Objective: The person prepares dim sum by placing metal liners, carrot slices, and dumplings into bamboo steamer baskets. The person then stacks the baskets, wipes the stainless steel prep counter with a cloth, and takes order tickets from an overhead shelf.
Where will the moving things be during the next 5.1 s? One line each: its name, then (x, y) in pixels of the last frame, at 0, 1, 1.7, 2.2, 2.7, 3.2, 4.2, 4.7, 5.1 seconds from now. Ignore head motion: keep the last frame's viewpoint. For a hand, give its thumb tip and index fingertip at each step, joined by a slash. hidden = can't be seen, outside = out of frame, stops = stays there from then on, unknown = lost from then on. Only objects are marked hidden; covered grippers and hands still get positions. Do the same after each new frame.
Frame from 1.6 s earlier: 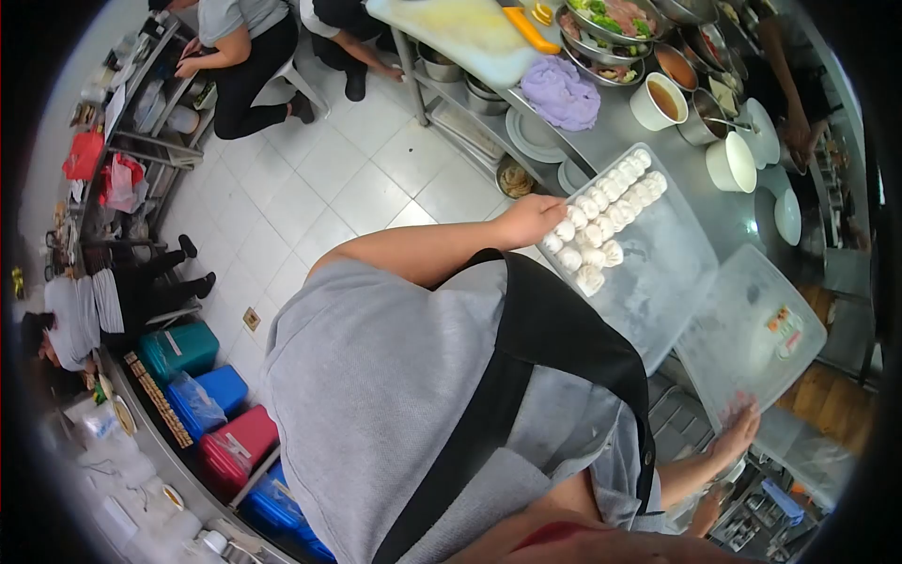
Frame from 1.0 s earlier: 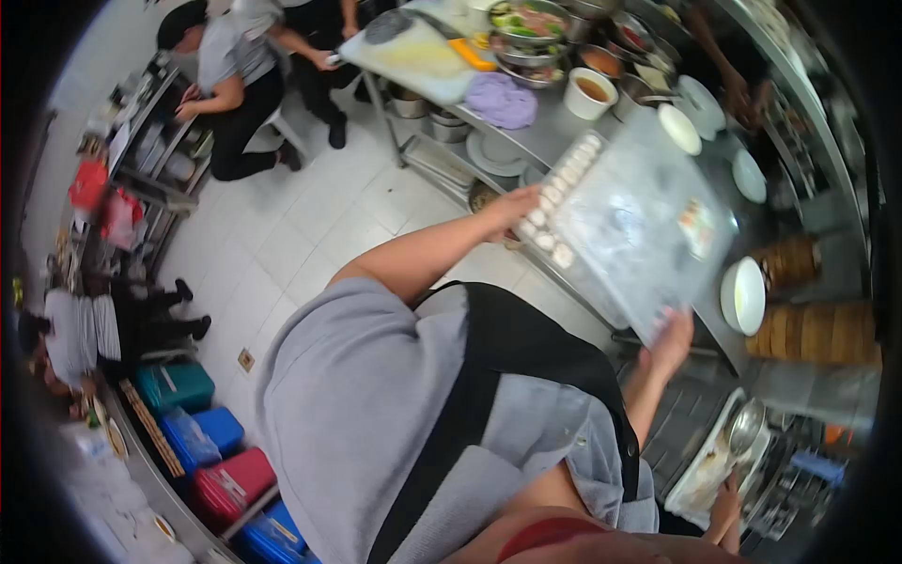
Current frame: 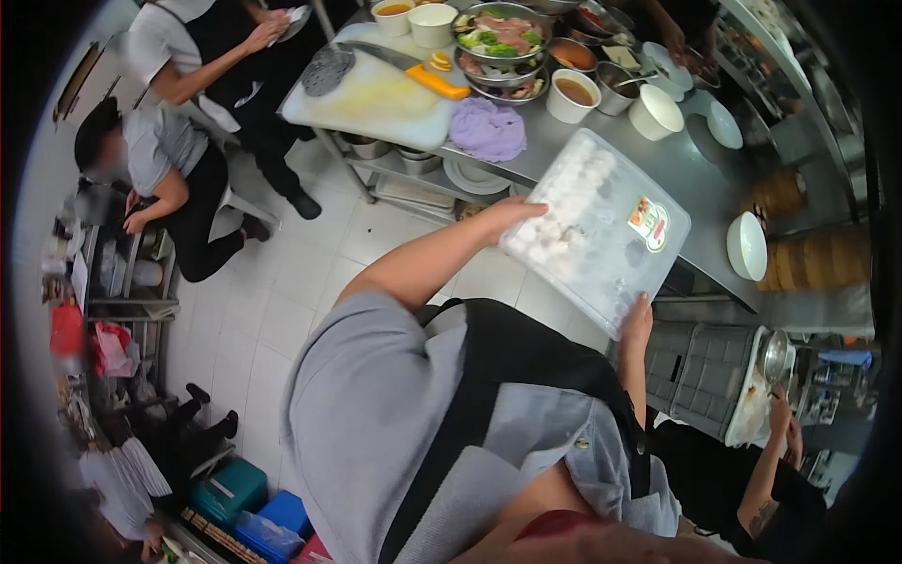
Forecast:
clear plastic dumpling container: (593, 234) (355, 258) (426, 240) (471, 222) (393, 226) (387, 218) (451, 185) (440, 193) (419, 208)
clear plastic lid with label: (596, 231) (358, 255) (428, 235) (471, 218) (394, 222) (390, 214) (453, 180) (441, 187) (421, 203)
purple cloth: (488, 130) (581, 181) (724, 183) (682, 152) (656, 184) (524, 142) (696, 220) (517, 140) (520, 147)
left hand: (543, 209)/(545, 211) (316, 337)/(319, 325) (424, 323)/(400, 321) (466, 304)/(443, 298) (344, 306)/(352, 295) (326, 292)/(349, 276) (388, 273)/(403, 252) (378, 284)/(390, 264) (365, 304)/(379, 279)
right hand: (644, 293)/(634, 293) (562, 199)/(572, 180) (719, 175)/(731, 171) (671, 152)/(675, 140) (632, 179)/(649, 173) (498, 169)/(506, 147) (680, 216)/(695, 213) (501, 176)/(496, 154) (637, 149)/(656, 132)

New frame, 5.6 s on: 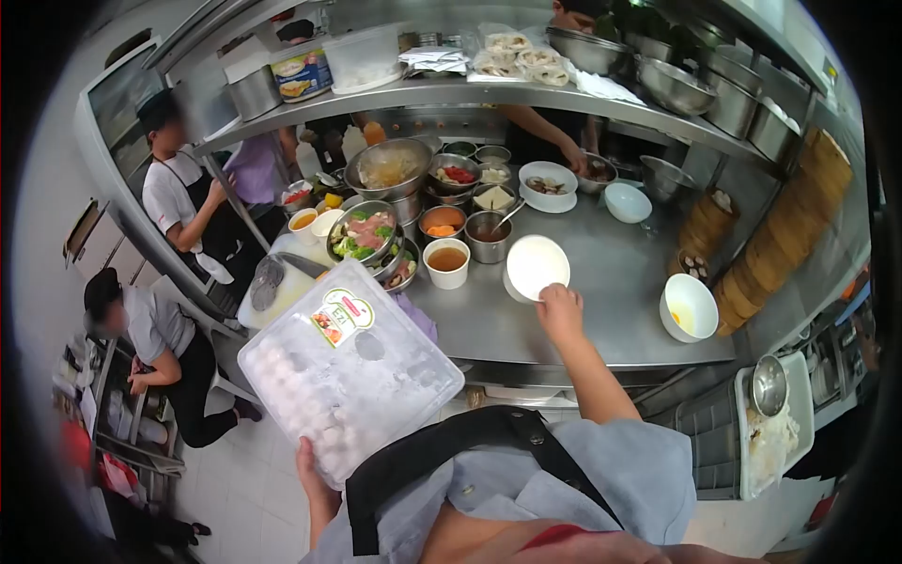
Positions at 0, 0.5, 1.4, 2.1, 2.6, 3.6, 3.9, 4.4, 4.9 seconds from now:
clear plastic dumpling container: (348, 369) (336, 392) (320, 409) (321, 403) (324, 402) (328, 410) stops
clear plastic lid with label: (348, 365) (335, 388) (319, 405) (321, 399) (323, 398) (327, 406) stops
white paper bowl: (537, 268) (503, 280) stops
left hand: (301, 438)/(319, 423) (300, 461)/(313, 443) (290, 479)/(296, 463) (290, 473)/(297, 456) (292, 472)/(301, 455) (298, 484)/(303, 466) stops
right hand: (539, 309)/(544, 295) (429, 91)/(433, 66) (424, 63)/(429, 53) (422, 62)/(433, 57) (434, 51)/(443, 54) (430, 68)/(437, 58) stops

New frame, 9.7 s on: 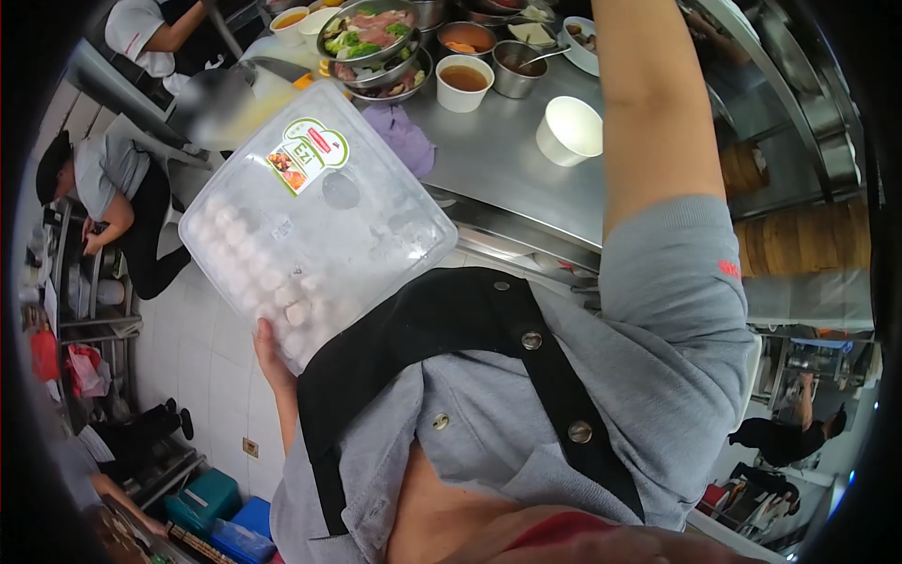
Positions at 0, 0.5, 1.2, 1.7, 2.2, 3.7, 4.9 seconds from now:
clear plastic dumpling container: hidden hidden (324, 219) (335, 210) (334, 203) (335, 209) (322, 213)
clear plastic lid with label: hidden hidden (327, 214) (334, 204) (334, 197) (335, 203) (322, 208)

